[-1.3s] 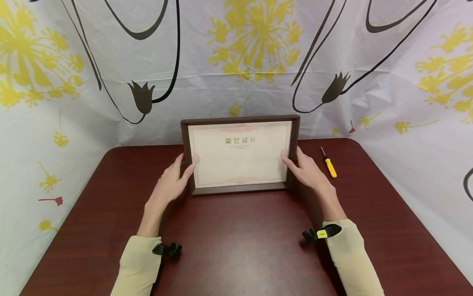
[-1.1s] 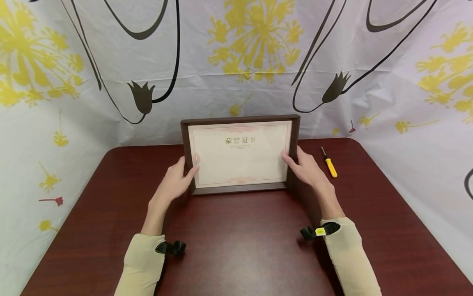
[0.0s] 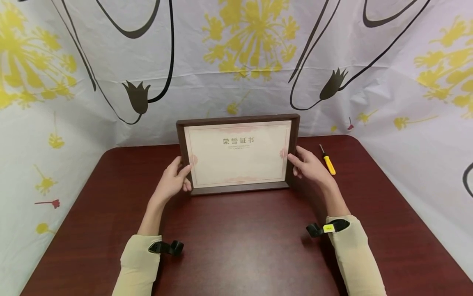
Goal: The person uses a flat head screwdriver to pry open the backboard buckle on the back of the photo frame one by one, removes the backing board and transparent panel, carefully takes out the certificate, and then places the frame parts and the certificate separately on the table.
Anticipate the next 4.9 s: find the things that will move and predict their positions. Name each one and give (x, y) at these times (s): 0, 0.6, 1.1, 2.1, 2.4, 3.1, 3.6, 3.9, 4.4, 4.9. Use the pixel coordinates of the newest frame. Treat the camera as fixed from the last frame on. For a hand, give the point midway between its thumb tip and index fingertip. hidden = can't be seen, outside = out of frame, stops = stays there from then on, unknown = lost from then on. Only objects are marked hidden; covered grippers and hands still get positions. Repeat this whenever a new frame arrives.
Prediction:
brown wooden certificate frame: (239, 155) (238, 153) (238, 153) (236, 156) (236, 156) (238, 159) (239, 165) (239, 166) (239, 170) (241, 171)
left hand: (194, 161) (184, 154) (183, 153) (187, 155) (187, 156) (188, 164) (190, 162) (189, 166) stops
right hand: (290, 154) (294, 151) (293, 149) (290, 153) (293, 155) (296, 154) (293, 157) (293, 159) (289, 164) (290, 165)

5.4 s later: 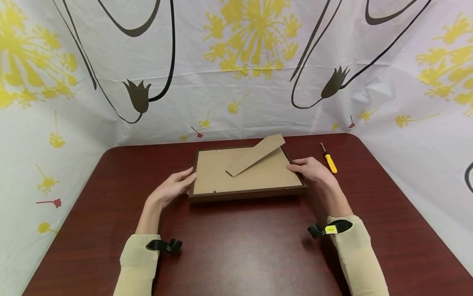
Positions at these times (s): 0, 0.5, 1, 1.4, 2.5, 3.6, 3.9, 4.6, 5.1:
brown wooden certificate frame: (245, 172) (245, 173) (245, 173) (245, 174) (242, 176) (242, 178) (242, 178) (240, 178) (242, 182)
left hand: (199, 171) (202, 175) (202, 176) (202, 177) (204, 184) (195, 175) (194, 172) (194, 175) (198, 181)

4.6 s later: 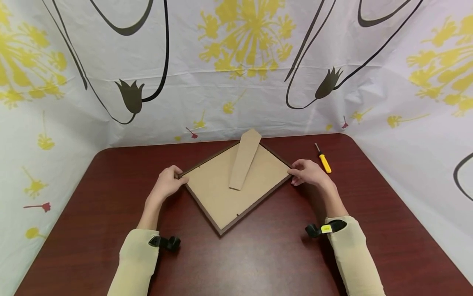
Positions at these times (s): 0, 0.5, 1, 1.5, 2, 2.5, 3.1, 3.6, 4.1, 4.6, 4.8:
left hand: (189, 176) (193, 183) (198, 185) (202, 184) (208, 189) (210, 182) stops
right hand: (294, 170) (292, 166) (286, 173) (280, 176) (279, 174) (279, 177) (275, 168) (275, 168) (299, 157) (333, 156) (333, 159)

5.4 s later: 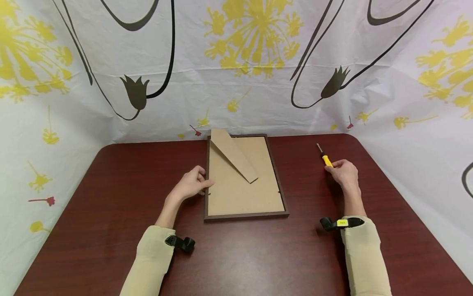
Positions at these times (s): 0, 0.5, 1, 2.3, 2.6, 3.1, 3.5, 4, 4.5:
yellow-handled flat head screwdriver: (326, 159) (324, 157) (314, 144) (260, 170) (245, 180) (236, 185) (231, 186) (227, 184) (221, 180)
right hand: (334, 168) (335, 163) (325, 147) (264, 170) (252, 180) (243, 185) (240, 187) (235, 183) (224, 178)

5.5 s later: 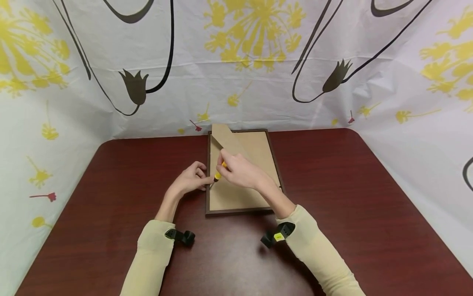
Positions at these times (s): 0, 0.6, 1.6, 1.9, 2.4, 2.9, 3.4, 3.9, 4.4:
yellow-handled flat head screwdriver: (218, 174) (206, 171) (219, 173) (226, 178) (238, 178) (249, 179) (261, 170) (264, 169) (269, 166)
right hand: (222, 168) (206, 174) (220, 172) (230, 179) (244, 180) (256, 180) (270, 172) (274, 171) (278, 168)

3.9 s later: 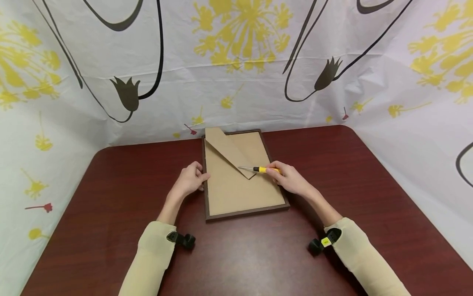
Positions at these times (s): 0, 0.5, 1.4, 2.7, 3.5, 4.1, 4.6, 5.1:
brown wooden certificate frame: (240, 173) (241, 176) (241, 176) (245, 181) (243, 179) (242, 181) (240, 180) (238, 178)
yellow-handled flat head screwdriver: (260, 169) (265, 166) (274, 188) (278, 188) (280, 175) (280, 175) (278, 175) (273, 165)
left hand: (211, 172) (212, 179) (212, 171) (207, 161) (204, 174) (205, 179) (203, 186) (208, 188)
right hand: (270, 171) (274, 168) (283, 190) (289, 190) (289, 177) (290, 176) (287, 177) (281, 165)

